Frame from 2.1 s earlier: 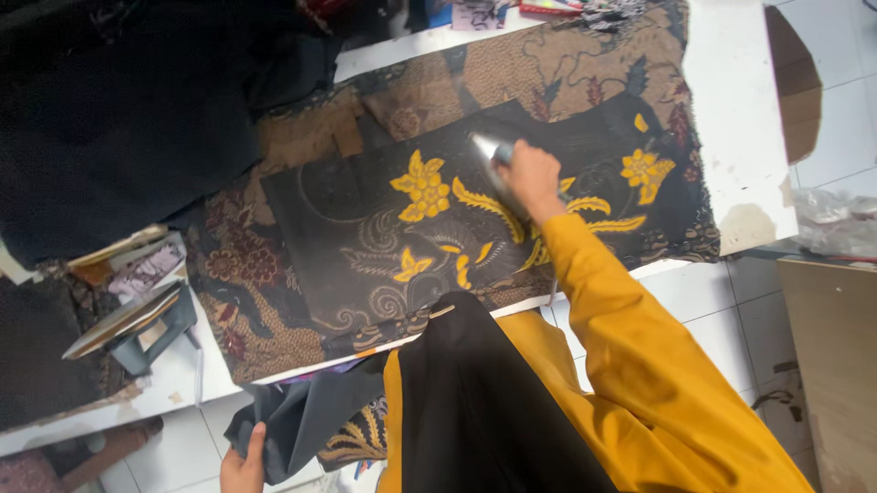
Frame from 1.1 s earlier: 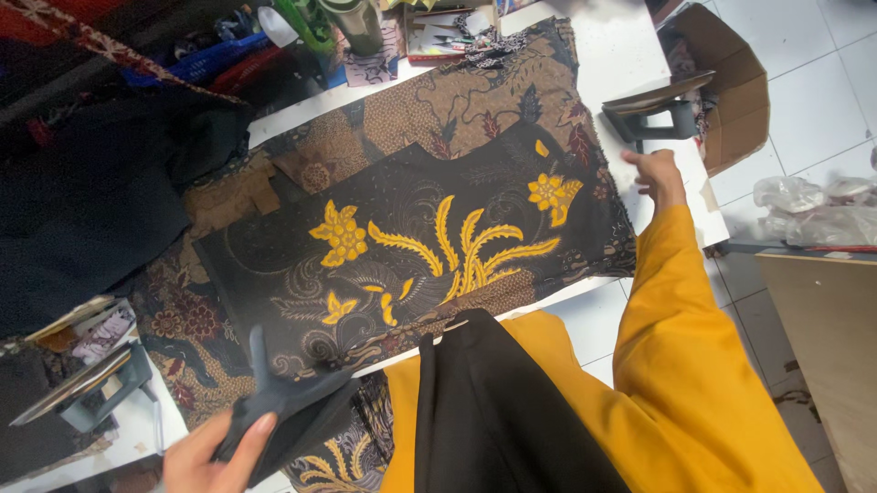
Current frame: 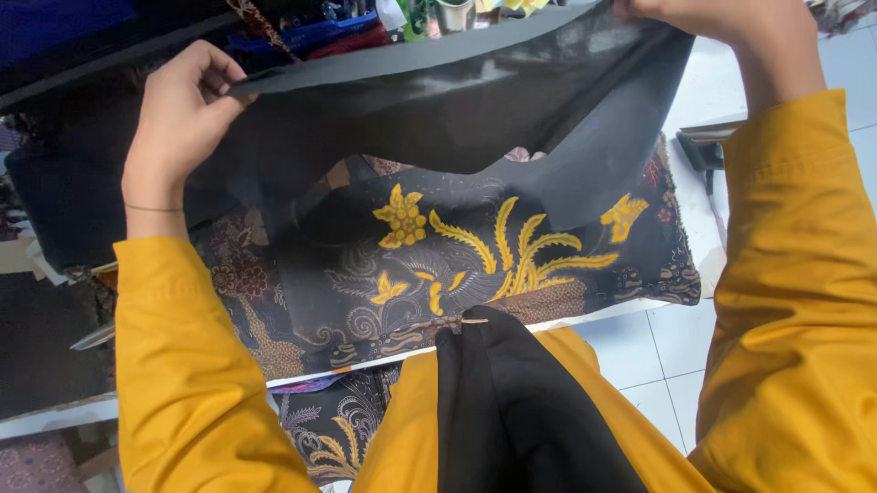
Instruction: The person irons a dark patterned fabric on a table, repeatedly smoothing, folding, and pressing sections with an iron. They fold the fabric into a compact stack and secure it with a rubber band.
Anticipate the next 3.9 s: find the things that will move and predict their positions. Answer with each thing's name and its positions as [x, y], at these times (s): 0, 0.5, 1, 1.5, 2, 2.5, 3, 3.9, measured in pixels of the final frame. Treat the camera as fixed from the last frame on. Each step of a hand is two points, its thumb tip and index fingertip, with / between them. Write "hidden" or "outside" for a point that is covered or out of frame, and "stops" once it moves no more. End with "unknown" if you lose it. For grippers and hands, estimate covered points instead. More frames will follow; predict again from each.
plain black lining fabric piece: [452, 103] [444, 56] [458, 114] [456, 195] [445, 212] stops
left hand: [242, 93]/[234, 78] [166, 71]/[177, 59] [193, 223]/[192, 208] [319, 314]/[319, 304] [336, 320]/[337, 314] [338, 287]/[334, 278] [334, 234]/[330, 213] [355, 195]/[351, 166]

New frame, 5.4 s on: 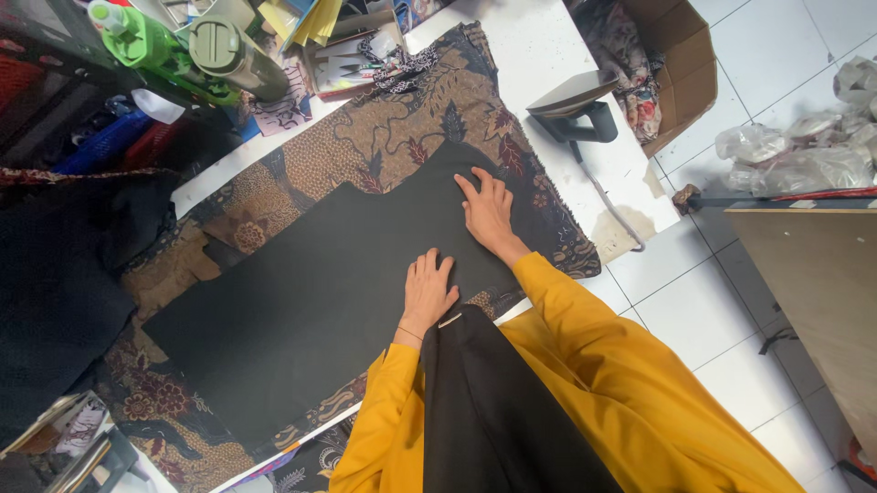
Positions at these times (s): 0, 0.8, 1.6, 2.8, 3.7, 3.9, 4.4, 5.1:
grey and silver clothes iron: [573, 107] [576, 102] [461, 166] [452, 190] [492, 231] [478, 171] [487, 151] [582, 111]
plain black lining fabric piece: [349, 294] [349, 294] [349, 294] [349, 294] [349, 294] [349, 294] [364, 295] [230, 307]
left hand: [455, 288]/[450, 258] [402, 281]/[393, 260] [370, 354]/[326, 336] [374, 356]/[330, 337] [469, 294]/[465, 286] [516, 273]/[518, 265] [524, 253]/[524, 251] [229, 411]/[228, 400]
right hand: [468, 205]/[458, 178] [576, 119]/[597, 107] [445, 164]/[466, 153] [442, 198]/[456, 182] [477, 235]/[495, 221] [464, 177]/[484, 163] [479, 134]/[497, 123] [550, 162]/[573, 148]

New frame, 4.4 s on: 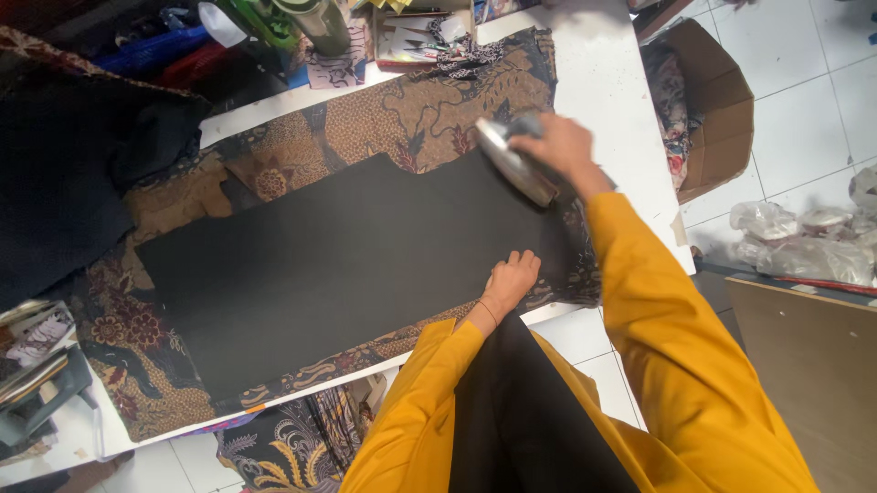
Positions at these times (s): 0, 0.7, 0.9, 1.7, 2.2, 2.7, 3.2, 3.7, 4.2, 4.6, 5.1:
grey and silver clothes iron: [519, 157] [621, 145] [621, 145] [621, 145] [621, 145] [621, 145] [621, 145] [621, 145] [621, 145] [621, 145] hidden
black batik panel with yellow flowers: hidden [313, 263] [282, 275] [274, 274] [256, 383] outside [237, 437] [238, 446] stops
plain black lining fabric piece: [356, 267] [218, 242] [200, 219] [205, 222] hidden hidden hidden hidden hidden hidden hidden
red patterned fabric strip with white tag: [89, 68] hidden hidden hidden hidden hidden hidden outside outside [307, 286] [390, 246]
left hand: [526, 267]/[527, 265] [190, 343]/[192, 332] [172, 360]/[184, 358] [345, 331]/[324, 323] outside outside outside [238, 463]/[231, 450] outside [192, 277]/[203, 265] [384, 241]/[377, 218]
right hand: [518, 137]/[538, 133] [578, 185]/[603, 177] [490, 212]/[509, 195] [328, 273]/[303, 272] [177, 415]/[168, 414] outside [240, 434]/[222, 437] outside outside [333, 291]/[327, 267] [405, 206]/[407, 204]

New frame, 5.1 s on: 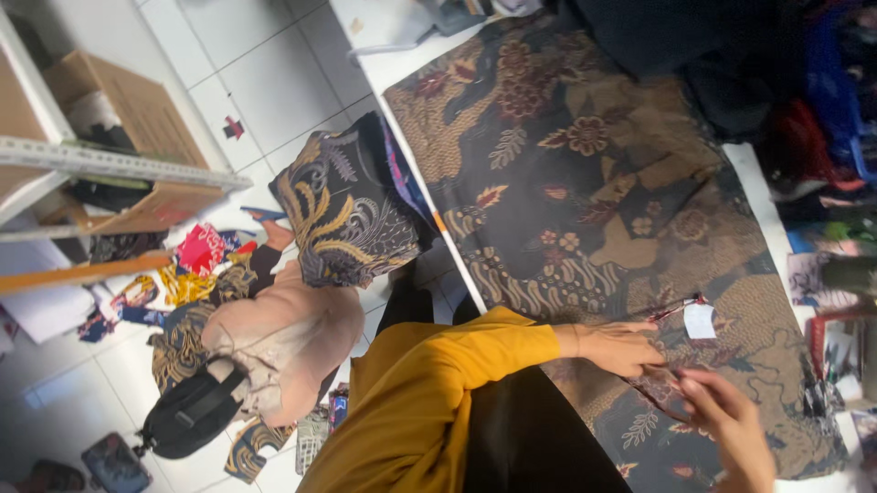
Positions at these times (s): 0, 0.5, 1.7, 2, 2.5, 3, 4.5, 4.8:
black batik panel with yellow flowers: [349, 208] [349, 208] [349, 208] [349, 208] [226, 212] [192, 189] [812, 208] [739, 317]
stack of folded batik panels: [349, 212] [349, 212] [349, 212] [349, 212] [237, 217] [234, 209] outside [762, 337]
red patterned fabric strip with white tag: [644, 377] [641, 383] [670, 386] stops
left hand: [638, 362]/[663, 354] [587, 355]/[607, 330] [350, 326]/[361, 330] [341, 311]/[334, 332] [313, 296]/[330, 297] [318, 299]/[329, 294] outside [602, 198]/[618, 193]
right hand: [700, 392]/[690, 383] [705, 443]/[714, 437] [385, 334]/[388, 309] [387, 314]/[374, 297] [367, 300]/[356, 290] [364, 292]/[352, 280] [804, 452]/[861, 442] [573, 301]/[590, 295]

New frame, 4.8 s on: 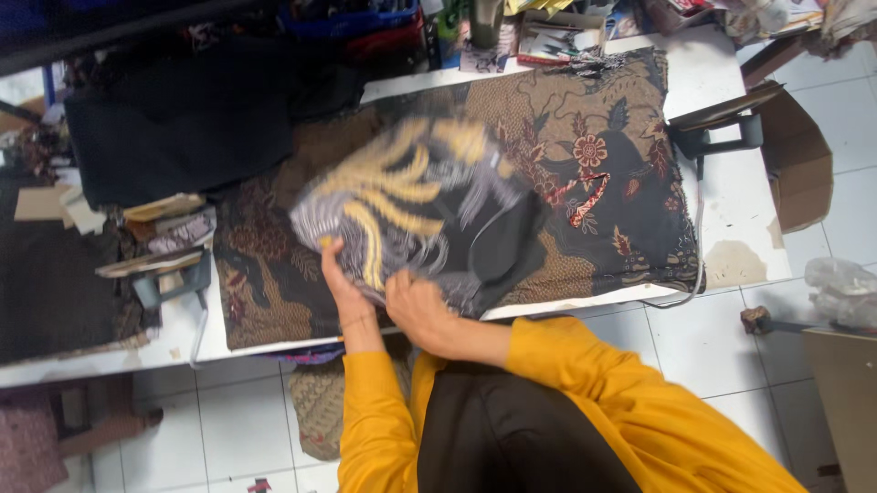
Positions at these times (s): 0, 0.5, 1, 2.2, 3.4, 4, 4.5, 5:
black batik panel with yellow flowers: [418, 212] [437, 214] [424, 214] hidden hidden hidden hidden hidden
stack of folded batik panels: [418, 216] [433, 211] [421, 207] [471, 160] stops
red patterned fabric strip with white tag: [589, 199] [589, 199] [589, 199] [371, 263] [472, 162] [433, 176] [457, 170] [448, 178]
left hand: [339, 239]/[349, 221] [362, 262]/[353, 262] [384, 265]/[349, 252] [413, 227]/[408, 225] [474, 158]/[469, 128] [450, 162]/[452, 165] [450, 166]/[451, 164] [445, 170]/[447, 158]
right hand: [409, 296]/[408, 281] [403, 300]/[392, 266] [395, 193]/[392, 170] [571, 160]/[566, 153] [437, 164]/[447, 160] [452, 160]/[453, 146] [455, 173]/[468, 158] [455, 165]/[458, 166]

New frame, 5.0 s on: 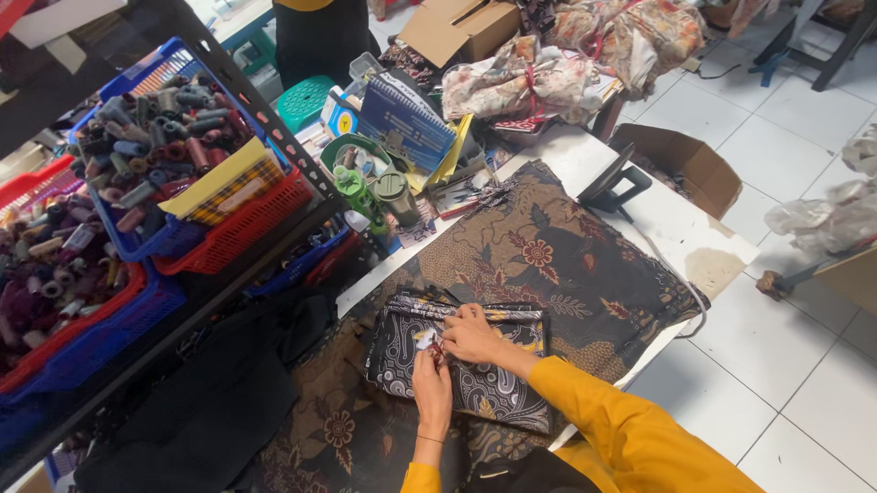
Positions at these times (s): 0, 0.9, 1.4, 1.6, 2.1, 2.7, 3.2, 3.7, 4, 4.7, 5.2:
red patterned fabric strip with white tag: [440, 348] [446, 344] [465, 313] [458, 319] [439, 338] [443, 345] [445, 344] [450, 343] [459, 342] stops
left hand: [442, 362]/[436, 351] [440, 379]/[434, 386] [436, 329]/[438, 344] [440, 332]/[432, 326] [447, 350]/[445, 349] [441, 353]/[440, 354] [442, 354]/[440, 348] [441, 353]/[444, 350] [449, 355]/[445, 355] [456, 371]/[456, 364] [449, 362]/[451, 351]
right hand: [445, 348]/[447, 346] [452, 318]/[457, 310] [449, 337]/[442, 332] [449, 332]/[442, 328] [448, 325]/[450, 319] [458, 343]/[458, 336] [441, 346]/[435, 337] [459, 345]/[462, 340] [469, 369]/[471, 363] [454, 342]/[434, 335] [450, 354]/[440, 349]

